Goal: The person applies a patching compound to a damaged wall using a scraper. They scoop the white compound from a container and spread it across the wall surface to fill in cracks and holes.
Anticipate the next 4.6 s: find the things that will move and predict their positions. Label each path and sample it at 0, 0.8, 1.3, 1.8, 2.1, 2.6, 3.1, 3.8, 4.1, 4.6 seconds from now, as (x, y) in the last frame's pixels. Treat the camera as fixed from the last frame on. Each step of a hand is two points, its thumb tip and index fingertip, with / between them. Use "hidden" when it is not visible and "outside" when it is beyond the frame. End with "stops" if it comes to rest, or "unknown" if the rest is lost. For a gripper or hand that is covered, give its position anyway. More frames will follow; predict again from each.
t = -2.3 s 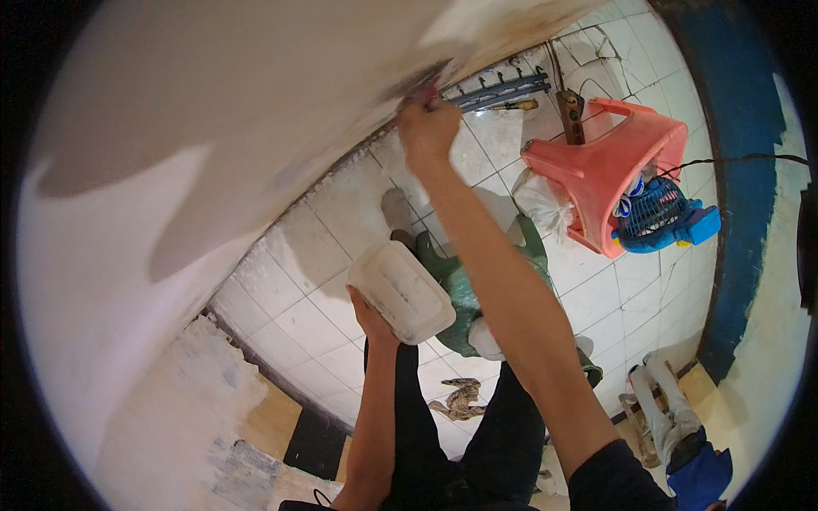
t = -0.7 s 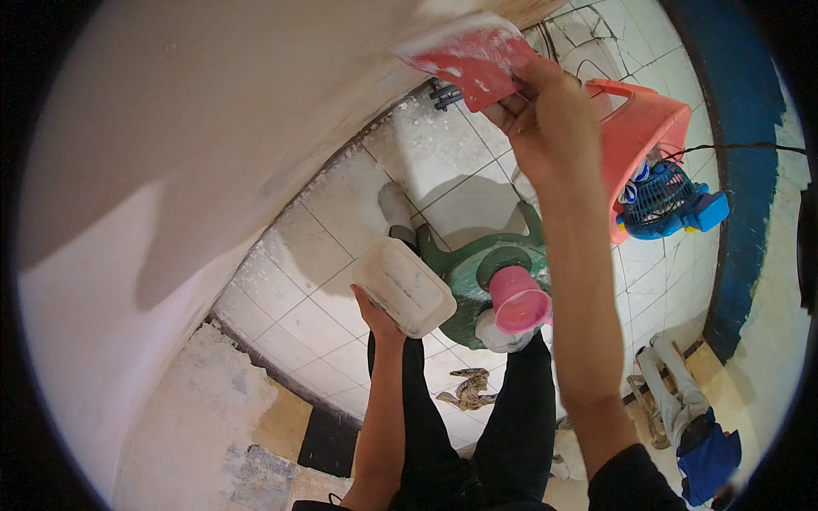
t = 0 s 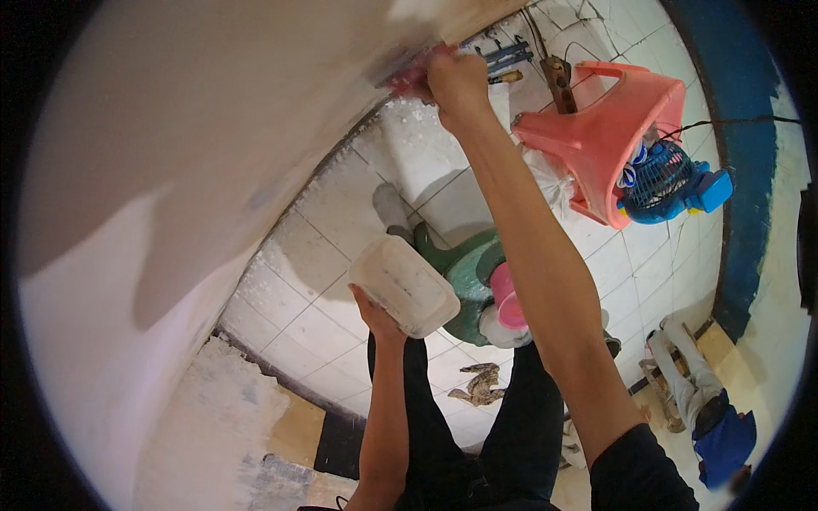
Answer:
red plastic scraper: (415, 74) (491, 57) (483, 40) (476, 17) (419, 124) (564, 260) (560, 243) (577, 187) (546, 36) (539, 11)
white rectangular plastic container: (404, 285) (417, 280) (419, 281) (421, 280) (409, 299) (499, 232) (538, 228) (505, 175) (436, 218) (416, 260)
left hand: (349, 286)/(375, 259) (359, 278)/(383, 256) (364, 273)/(389, 253) (367, 273)/(393, 254) (366, 278)/(388, 256) (425, 213)/(452, 173) (463, 207)/(489, 160) (429, 152)/(457, 131) (360, 211)/(391, 184) (350, 257)/(377, 232)
right hand: (436, 56)/(429, 58) (477, 58)/(475, 60) (469, 43)/(459, 51) (452, 43)/(449, 38) (428, 163)/(430, 130) (586, 279)/(594, 261) (586, 249)/(590, 245) (621, 190)/(604, 181) (575, 49)/(564, 48) (524, 13)/(513, 15)

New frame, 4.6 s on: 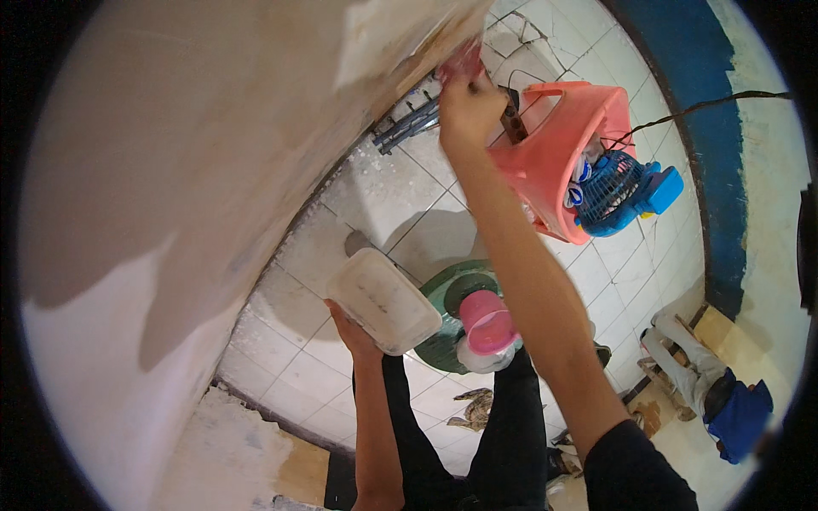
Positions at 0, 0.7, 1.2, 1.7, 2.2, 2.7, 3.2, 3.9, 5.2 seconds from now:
red plastic scraper: (463, 60) (362, 112) (348, 136) (373, 138) (372, 129) (379, 147) (370, 137) (407, 128) (433, 100)
white rectangular plastic container: (383, 301) (403, 300) (403, 305) (398, 309) (401, 306) (403, 308) (408, 305) (416, 302) (410, 297)
left hand: (325, 304)/(347, 279) (355, 289)/(376, 273) (358, 290)/(379, 273) (364, 291)/(383, 273) (363, 291)/(384, 273) (366, 289)/(388, 275) (364, 294)/(387, 282) (368, 292)/(391, 279) (360, 286)/(384, 272)
right hand: (448, 66)/(440, 68) (373, 118)/(368, 114) (357, 146)/(354, 139) (387, 139)/(390, 119) (380, 139)/(385, 105) (392, 167)/(396, 140) (381, 135)/(384, 120) (424, 110)/(415, 115) (450, 83)/(445, 85)

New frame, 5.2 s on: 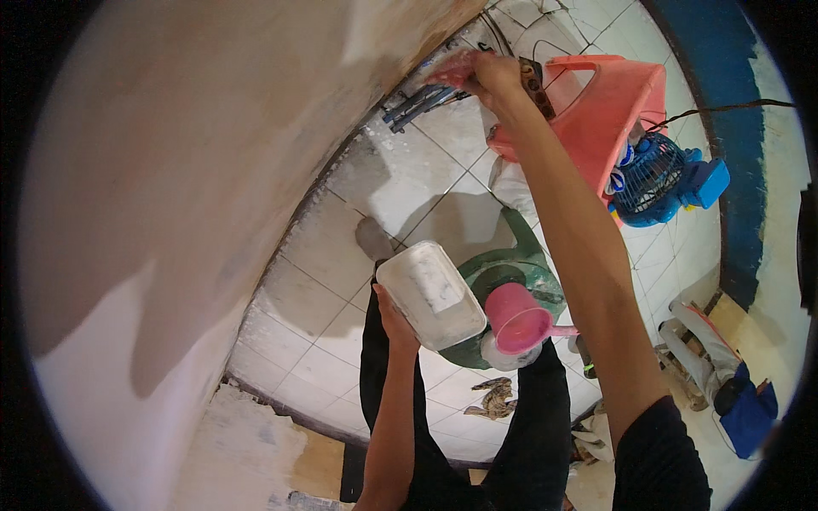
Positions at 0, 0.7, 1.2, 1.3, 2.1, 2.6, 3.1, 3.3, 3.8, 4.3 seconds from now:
red plastic scraper: (452, 69) (458, 33) (504, 19) (488, 9) (565, 258) (559, 241) (563, 138) (527, 50) (502, 21) outside
white rectangular plastic container: (431, 295) (436, 289) (431, 284) (436, 283) (526, 256) (534, 233) (463, 175) (411, 211) (457, 249) (450, 247)
left hand: (374, 286)/(400, 267) (378, 276)/(403, 260) (374, 272)/(398, 255) (377, 269)/(403, 252) (441, 241)/(472, 187) (461, 214)/(479, 174) (383, 156)/(412, 139) (343, 199)/(371, 176) (401, 223)/(430, 211) (401, 222)/(426, 214)
right hand: (472, 49)/(466, 52) (483, 4)/(479, 13) (524, 1)/(522, 10) outside (593, 276)/(597, 263) (595, 235)/(589, 228) (601, 150)/(582, 136) (558, 62)/(552, 62) outside outside

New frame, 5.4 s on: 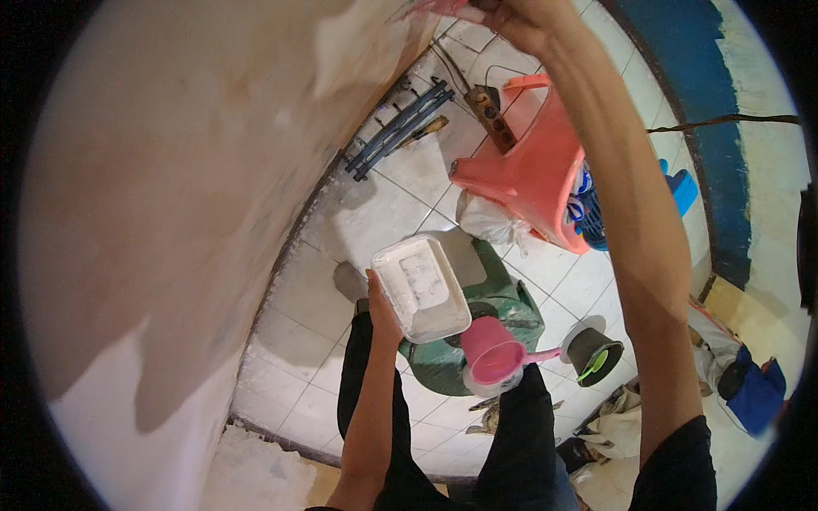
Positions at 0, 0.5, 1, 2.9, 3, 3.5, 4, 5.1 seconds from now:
red plastic scraper: (437, 8) (428, 82) hidden (312, 92) (323, 36) (466, 44) (440, 46) (464, 48)
white rectangular plastic container: (421, 289) (413, 290) (415, 289) (429, 302) (433, 300) (422, 298) stops
left hand: (364, 274)/(392, 258) (360, 276)/(387, 257) (363, 275)/(393, 258) (380, 283)/(406, 269) (382, 280)/(409, 266) (371, 279)/(400, 265) (365, 277)/(393, 261) (365, 274)/(392, 259)
right hand: outside (448, 68)/(438, 68) outside (361, 36)/(341, 52) outside (489, 45)/(485, 42) (458, 35)/(454, 36) (480, 35)/(476, 39)

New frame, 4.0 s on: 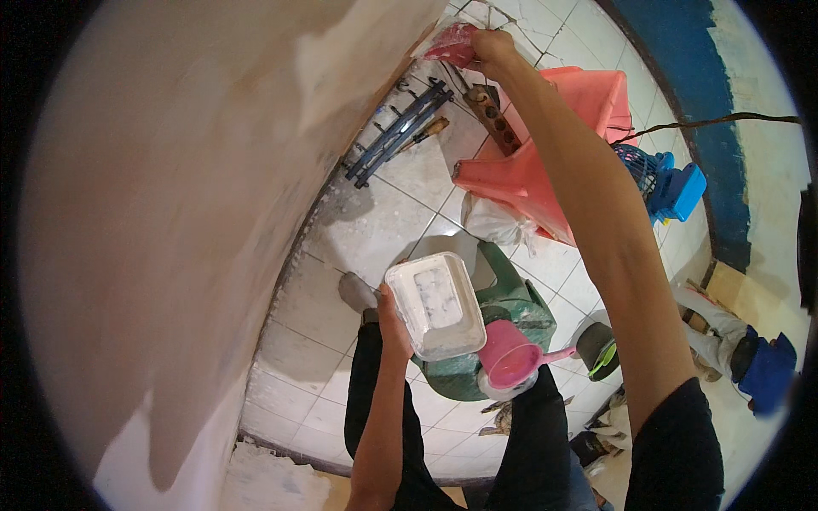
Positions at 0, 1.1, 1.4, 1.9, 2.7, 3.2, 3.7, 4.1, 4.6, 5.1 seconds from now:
red plastic scraper: (447, 43) (474, 45) (437, 8) (568, 1) (506, 18) (427, 16) (479, 57) (538, 118) (563, 94) (579, 417)
white rectangular plastic container: (435, 305) (433, 304) (434, 303) (430, 302) (430, 302) (433, 303) (438, 303) (427, 304) (422, 347) (436, 444)
left hand: (380, 286)/(406, 268) (379, 283)/(405, 265) (378, 283)/(404, 268) (377, 283)/(404, 264) (377, 284)/(405, 266) (379, 285)/(405, 272) (381, 288)/(408, 272) (374, 292)/(399, 273) (368, 338)/(394, 311) (382, 450)/(400, 417)
right hand: (465, 32)/(461, 33) (490, 31)/(486, 35) outside outside (525, 11)/(514, 14) outside outside (586, 159)/(573, 147) (593, 127)/(598, 136) (598, 419)/(592, 410)

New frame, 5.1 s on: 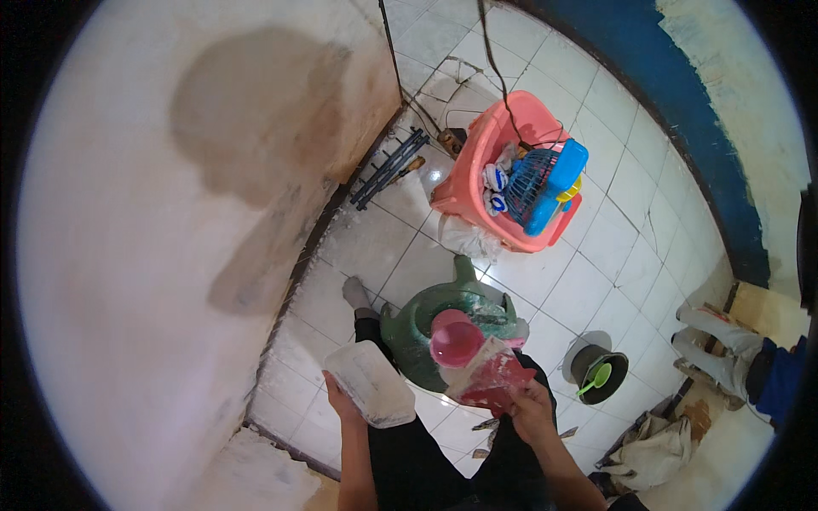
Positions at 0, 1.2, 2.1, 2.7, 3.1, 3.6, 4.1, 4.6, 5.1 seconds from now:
red plastic scraper: (491, 378) outside outside outside outside outside outside outside outside
white rectangular plastic container: (369, 383) (430, 493) outside outside outside outside outside outside outside
left hand: (323, 371)/(345, 352) (358, 494)/(388, 466) outside outside outside outside outside outside outside
right hand: (512, 385)/(506, 374) outside outside unknown

